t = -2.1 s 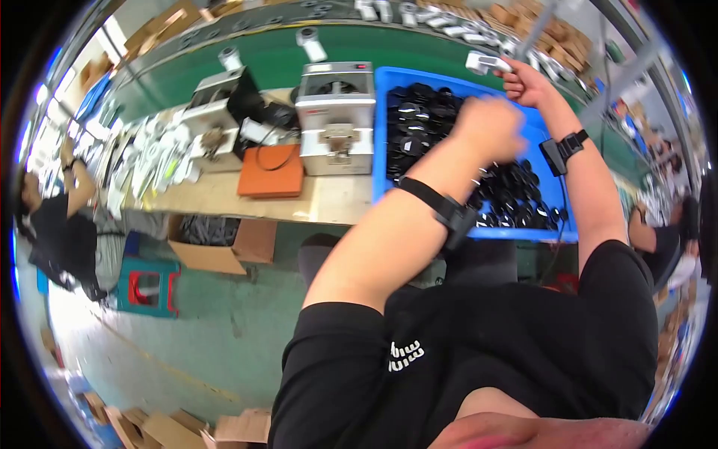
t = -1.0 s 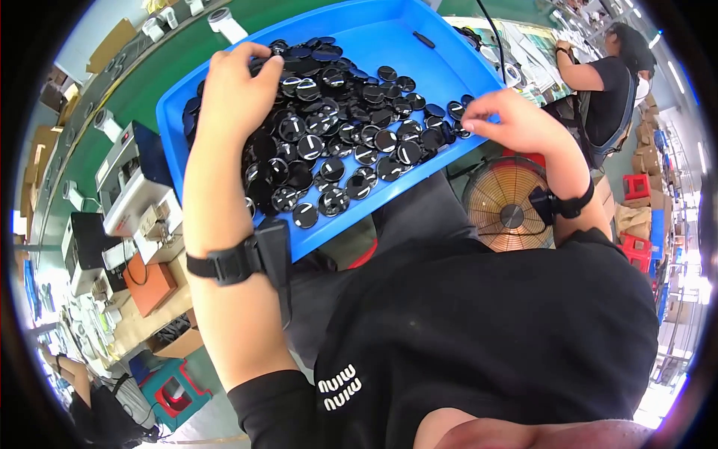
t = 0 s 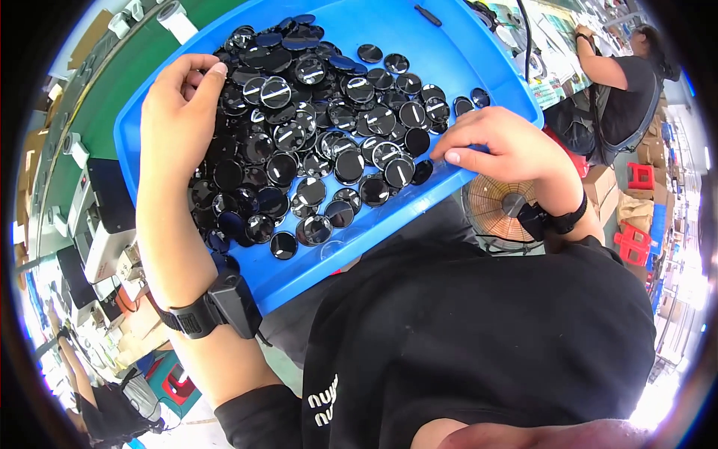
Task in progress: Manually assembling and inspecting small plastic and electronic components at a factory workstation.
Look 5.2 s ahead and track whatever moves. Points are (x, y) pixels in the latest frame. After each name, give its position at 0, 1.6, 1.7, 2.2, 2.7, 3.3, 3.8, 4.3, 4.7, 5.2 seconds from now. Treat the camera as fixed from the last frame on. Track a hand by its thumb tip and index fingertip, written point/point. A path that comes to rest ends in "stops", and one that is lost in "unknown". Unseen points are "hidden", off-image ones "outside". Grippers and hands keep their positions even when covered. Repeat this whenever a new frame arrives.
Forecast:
black-handled screwdriver: (426, 15) hidden hidden hidden outside (290, 29) (285, 51) (288, 58) (284, 44) (275, 54)
left hand: (220, 68)/(215, 67) (207, 60)/(205, 57) (213, 58)/(211, 55) (242, 60)/(242, 55) (245, 55)/(235, 43) (255, 62)/(250, 52) (252, 58)/(247, 62) (257, 63)/(259, 63) (219, 43)/(229, 47) (244, 37)/(248, 25)
right hand: (451, 158)/(444, 156) (400, 9)/(400, 2) (400, 9)/(400, 2) (393, 14)/(394, 8) outside (287, 41)/(279, 36) (284, 52)/(279, 65) (286, 76)/(278, 71) (283, 63)/(264, 51) (280, 65)/(251, 46)

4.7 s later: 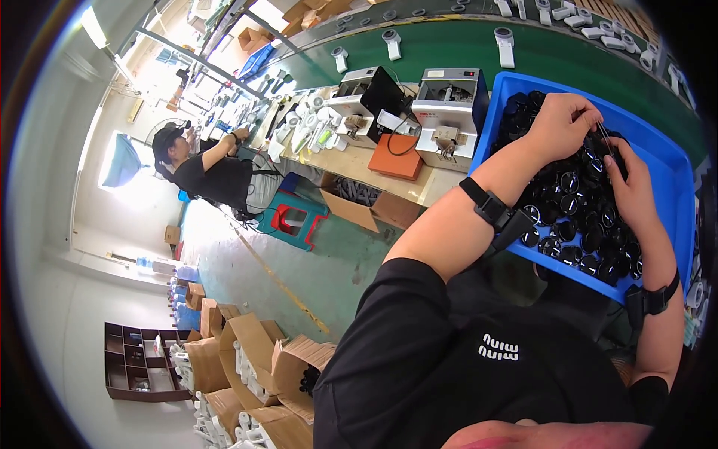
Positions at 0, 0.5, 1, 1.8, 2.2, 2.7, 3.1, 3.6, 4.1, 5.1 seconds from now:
black-handled screwdriver: (609, 146) (608, 148) (606, 151) (600, 144) (597, 146) (605, 134) (605, 136) (605, 133) (604, 140) (642, 133)
clear-handled screwdriver: (604, 135) (600, 136) (597, 137) (593, 142) (590, 144) (587, 141) (583, 139) (595, 113) (598, 105) (597, 106)
left hand: (596, 116)/(596, 122) (612, 132)/(613, 125) (605, 139)/(603, 138) (601, 131)/(597, 136) (598, 122)/(599, 132) (600, 117)/(598, 117) (597, 111)/(598, 121) (594, 110)/(603, 128) (601, 117)/(603, 125) (600, 120)/(599, 118)
right hand: (609, 158)/(606, 142) (612, 159)/(606, 135) (601, 162)/(600, 139) (598, 163)/(597, 157) (595, 169)/(596, 157) (606, 156)/(608, 146) (608, 154)/(610, 147) (609, 149)/(608, 142) (603, 156)/(606, 148) (645, 134)/(646, 124)

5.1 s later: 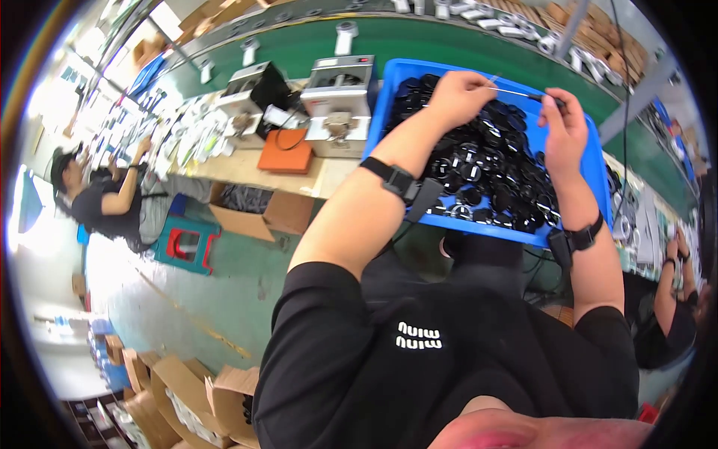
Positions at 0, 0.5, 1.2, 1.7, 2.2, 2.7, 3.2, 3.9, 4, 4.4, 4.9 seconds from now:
white handheld fan: hidden hidden (668, 170) (668, 170) (668, 170) (668, 170) (668, 170) (668, 170) (668, 170) (668, 170) (616, 138)
black-handled screwdriver: (541, 99) (529, 94) (482, 115) (513, 92) (483, 102) (542, 112) hidden hidden hidden (560, 139) (560, 139)
clear-handled screwdriver: (492, 81) (481, 84) (472, 88) (471, 110) (485, 116) (540, 111) hidden hidden hidden (560, 148) (560, 148)
left hand: (496, 93)/(495, 92) (478, 91)/(480, 90) (468, 91)/(471, 90) (471, 89)/(470, 92) (483, 88)/(478, 89) (471, 95)/(473, 92) (470, 99)/(473, 95) (477, 99)/(479, 98) (466, 97)/(466, 98) (480, 117)/(484, 115) (464, 114)/(467, 112)
right hand: (545, 99)/(545, 91) (538, 97)/(538, 94) (486, 130)/(487, 124) (512, 105)/(516, 105) (484, 111)/(477, 113) (541, 129)/(544, 122) (547, 148)/(552, 143) (550, 139)/(552, 132) (531, 130)/(534, 122) (662, 141)/(658, 143) (608, 158)/(618, 134)

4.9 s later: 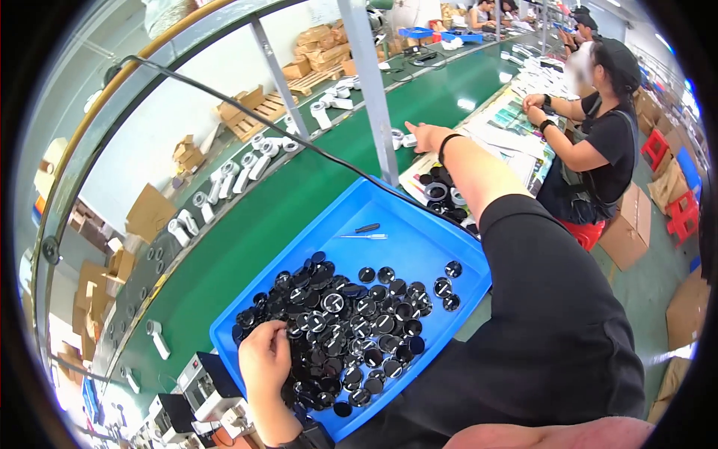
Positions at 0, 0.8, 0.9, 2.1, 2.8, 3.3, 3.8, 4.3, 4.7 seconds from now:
white handheld fan: (404, 139) (436, 338) (306, 363) (289, 344) (283, 352) (280, 358) (284, 355) (293, 351) (298, 361)
glossy black round cap: hidden hidden hidden hidden hidden hidden (303, 291) (308, 334) (305, 343)
left hand: (280, 332)/(280, 326) (322, 307)/(324, 300) (297, 302)/(276, 271) (284, 331)/(266, 312) (277, 316)/(231, 296) (278, 319)/(231, 292) (263, 332)/(236, 295) (261, 323)/(249, 298) (279, 365)/(254, 299)
right hand: (419, 151)/(406, 121) (448, 237)/(431, 203) (374, 303)/(357, 269) (320, 338)/(319, 322) (298, 289)/(303, 318) (367, 331)/(361, 307) (311, 295)/(302, 284) (314, 340)/(303, 334) (317, 339)/(311, 333)

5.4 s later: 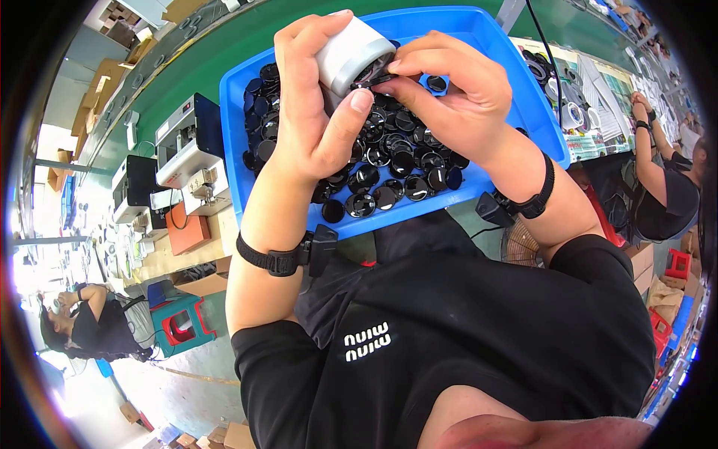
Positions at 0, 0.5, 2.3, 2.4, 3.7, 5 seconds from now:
white handheld fan: (350, 65) (340, 63) (319, 60) (329, 55) (250, 18) (250, 18)
glossy black round cap: (376, 77) (369, 73) (294, 34) (301, 34) (252, 0) (252, 0)
left hand: (369, 95)/(334, 13) (364, 92)/(304, 19) (286, 34)/(294, 21) (293, 31)/(298, 23) (313, 57)/(312, 55) (342, 74)/(343, 68)
right hand: (383, 83)/(392, 69) (384, 89)/(390, 69) (364, 81)/(358, 78) (376, 65)/(369, 75) (415, 46)/(423, 39) (438, 78)/(436, 73)

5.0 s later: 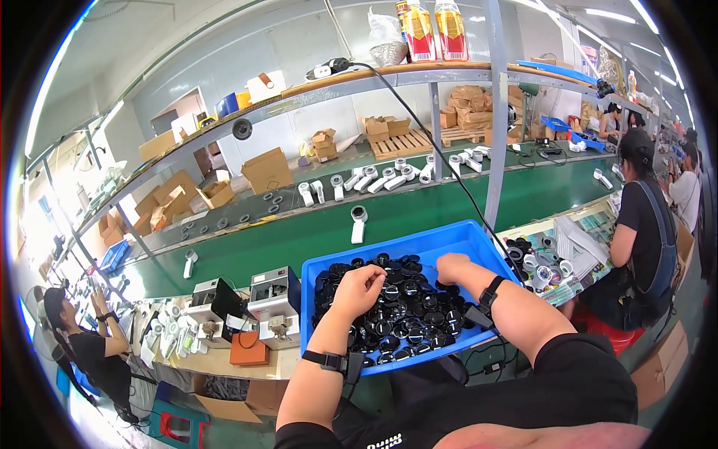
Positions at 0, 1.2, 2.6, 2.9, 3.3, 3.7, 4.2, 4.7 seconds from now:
clear-handled screwdriver: hidden (394, 272) (312, 316) (251, 361) (251, 354) (254, 339) (259, 326) (259, 324)
left hand: (382, 278)/(382, 274) (385, 277)/(384, 270) (295, 285)/(285, 275) (241, 354)/(253, 332) (253, 344)/(263, 337) (262, 330)/(255, 328) (268, 325)/(264, 324) (270, 324)/(265, 325)
right hand: (446, 279)/(446, 275) (408, 276)/(407, 273) (410, 272)/(411, 272) (407, 273)/(408, 273) (408, 266)/(411, 267) stops

